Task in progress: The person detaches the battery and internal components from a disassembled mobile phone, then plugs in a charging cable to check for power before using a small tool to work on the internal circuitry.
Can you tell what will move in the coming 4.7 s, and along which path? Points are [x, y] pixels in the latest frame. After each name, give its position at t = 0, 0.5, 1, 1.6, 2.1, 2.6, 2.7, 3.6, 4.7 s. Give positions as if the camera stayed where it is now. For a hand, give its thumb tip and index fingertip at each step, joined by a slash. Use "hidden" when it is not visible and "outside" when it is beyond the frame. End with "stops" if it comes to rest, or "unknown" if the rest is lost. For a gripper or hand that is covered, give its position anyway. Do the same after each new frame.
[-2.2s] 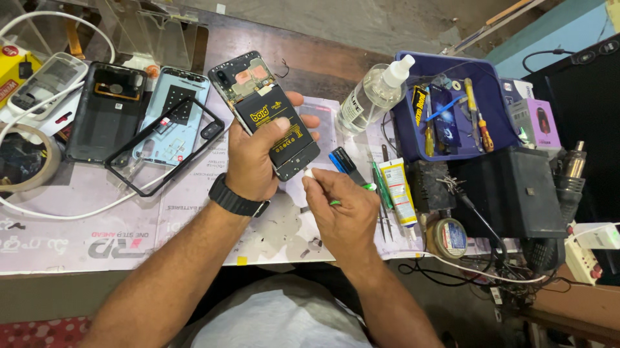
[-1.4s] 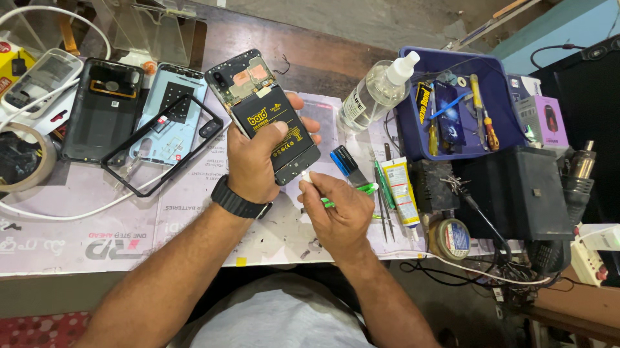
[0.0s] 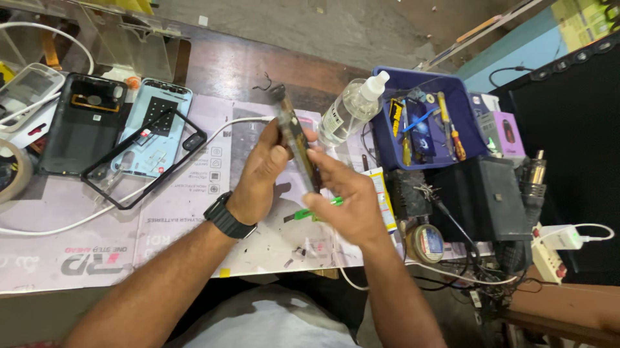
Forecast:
opened smartphone with black and yellow battery: [297, 141] [313, 139] [315, 140] [315, 143] [317, 145] [317, 148] [318, 147] [318, 149] [274, 153]
thin white charging cable: [355, 285] [356, 241] [356, 242] [351, 245] [352, 242] [346, 246] [346, 246] [345, 248] [435, 275]
left hand: [281, 151]/[304, 124] [296, 151]/[300, 137] [300, 153]/[302, 141] [300, 157]/[302, 143] [302, 159]/[300, 146] [302, 161]/[302, 149] [303, 162]/[304, 148] [303, 162]/[302, 152] [285, 159]/[287, 122]
right hand: [304, 201]/[312, 154] [364, 171]/[312, 159] [364, 174]/[314, 160] [363, 179]/[311, 165] [366, 180]/[313, 163] [362, 179]/[313, 165] [363, 180]/[313, 165] [362, 182]/[313, 170] [292, 212]/[323, 175]

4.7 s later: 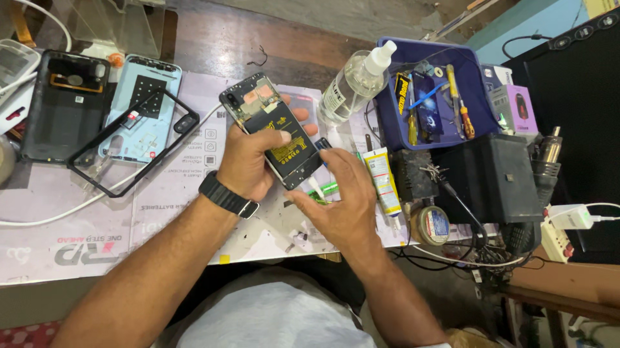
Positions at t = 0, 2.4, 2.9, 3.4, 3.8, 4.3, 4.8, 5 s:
opened smartphone with black and yellow battery: [271, 131] hidden [228, 164] [180, 188] [204, 195] [250, 179] stops
thin white charging cable: [441, 258] [494, 249] [487, 250] [477, 251] [464, 252] stops
yellow-green precision screwdriver: [323, 202] [323, 202] [323, 202] [323, 202] [323, 202] [342, 165] [283, 101] [245, 107]
right hand: [292, 195]/[324, 155] [559, 215]/[573, 209] [546, 153]/[546, 150] [515, 206]/[531, 196] [331, 209]/[325, 191] [337, 176]/[338, 161] [264, 102]/[280, 61] [226, 100]/[239, 64]

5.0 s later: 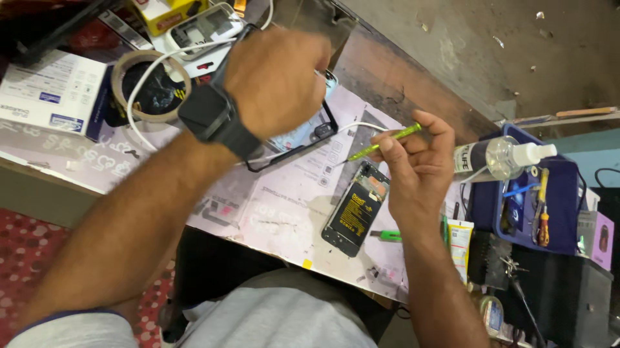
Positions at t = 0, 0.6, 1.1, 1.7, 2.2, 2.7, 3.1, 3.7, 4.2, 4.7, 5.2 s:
yellow-green precision screwdriver: [382, 144] [331, 118] [358, 127] [424, 181] [414, 179] [419, 185] [417, 184] [418, 185] [421, 249] [394, 242] [385, 244]
left hand: [313, 75]/[313, 72] [302, 45]/[301, 43] [317, 88]/[319, 85] [367, 179]/[361, 173] [362, 172]/[356, 172] [361, 175]/[356, 173] [359, 174]/[353, 172] [349, 175]/[352, 162] [319, 249]/[340, 225] [322, 244]/[337, 227] [320, 232]/[348, 212]
right hand: [388, 140]/[415, 114] [328, 116]/[352, 91] [357, 125]/[386, 105] [437, 181]/[475, 180] [428, 180]/[466, 177] [433, 185]/[473, 184] [432, 185]/[470, 182] [433, 185]/[470, 182] [432, 245]/[467, 235] [395, 243]/[429, 231] [387, 243]/[420, 232]

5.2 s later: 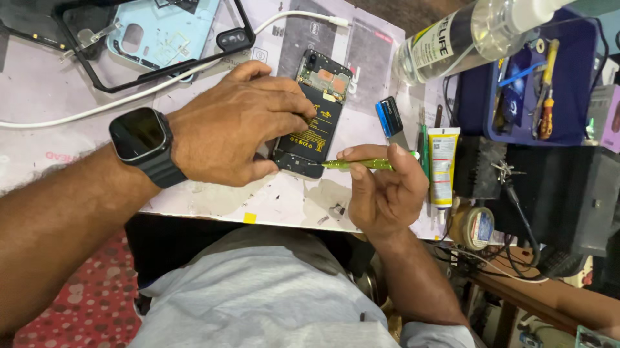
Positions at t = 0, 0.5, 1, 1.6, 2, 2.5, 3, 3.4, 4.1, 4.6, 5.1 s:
yellow-green precision screwdriver: [358, 164] [356, 158] [352, 158] [320, 159] [321, 159] [326, 157] [328, 158] [321, 158] [324, 157] [314, 149] [321, 158]
left hand: [269, 165]/[301, 133] [269, 165]/[296, 129] [270, 165]/[296, 129] [267, 164]/[290, 140] stops
right hand: [357, 166]/[398, 147] [355, 160]/[396, 142] [353, 160]/[389, 142] [321, 159]/[336, 144] [329, 163]/[339, 144] [329, 161]/[329, 139] [322, 160]/[327, 134] [319, 159]/[321, 135] [322, 164]/[323, 140] [321, 159]/[325, 146] [320, 156]/[326, 135]

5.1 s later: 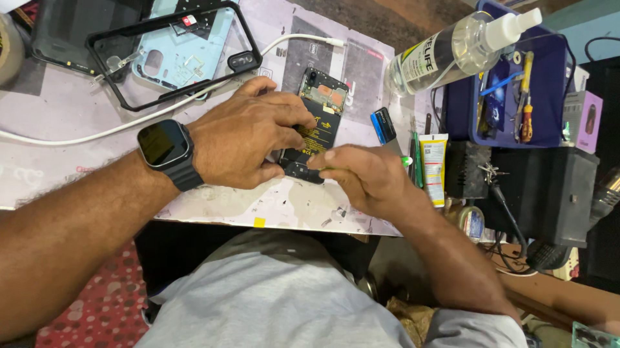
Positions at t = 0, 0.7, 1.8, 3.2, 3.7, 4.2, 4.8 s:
yellow-green precision screwdriver: [327, 170] [329, 170] [348, 175] [215, 8] [239, 11] [320, 28] [336, 42]
left hand: [275, 175]/[298, 153] [276, 174]/[301, 151] [278, 180]/[301, 158] outside outside [244, 73]/[232, 56] [249, 71]/[239, 69]
right hand: [326, 169]/[332, 151] [328, 175]/[329, 156] [335, 171]/[335, 156] [204, 12]/outside [227, 15]/outside [310, 32]/outside [327, 47]/outside

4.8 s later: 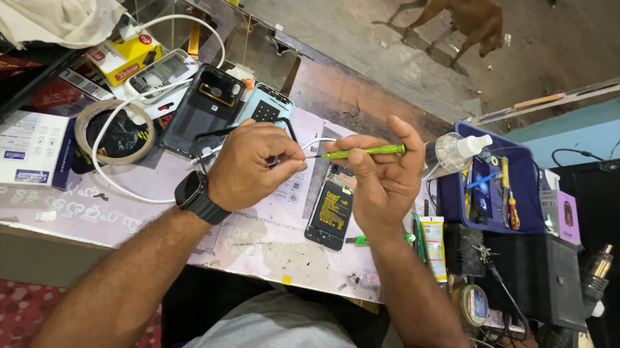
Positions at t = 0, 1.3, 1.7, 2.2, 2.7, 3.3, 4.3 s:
yellow-green precision screwdriver: [362, 152] [370, 213] [352, 247] [347, 241] [347, 241] [346, 241] [323, 236]
left hand: [302, 165]/[296, 164] [300, 205]/[303, 193] [303, 227]/[306, 228] [302, 229]/[301, 228] [302, 230]/[302, 228] [301, 231]/[302, 229] [304, 232]/[312, 226]
right hand: [356, 155]/[390, 120] [364, 213]/[392, 187] [346, 250]/[367, 227] [340, 244]/[361, 222] [339, 245]/[359, 222] [339, 244]/[359, 224] [325, 239]/[326, 220]

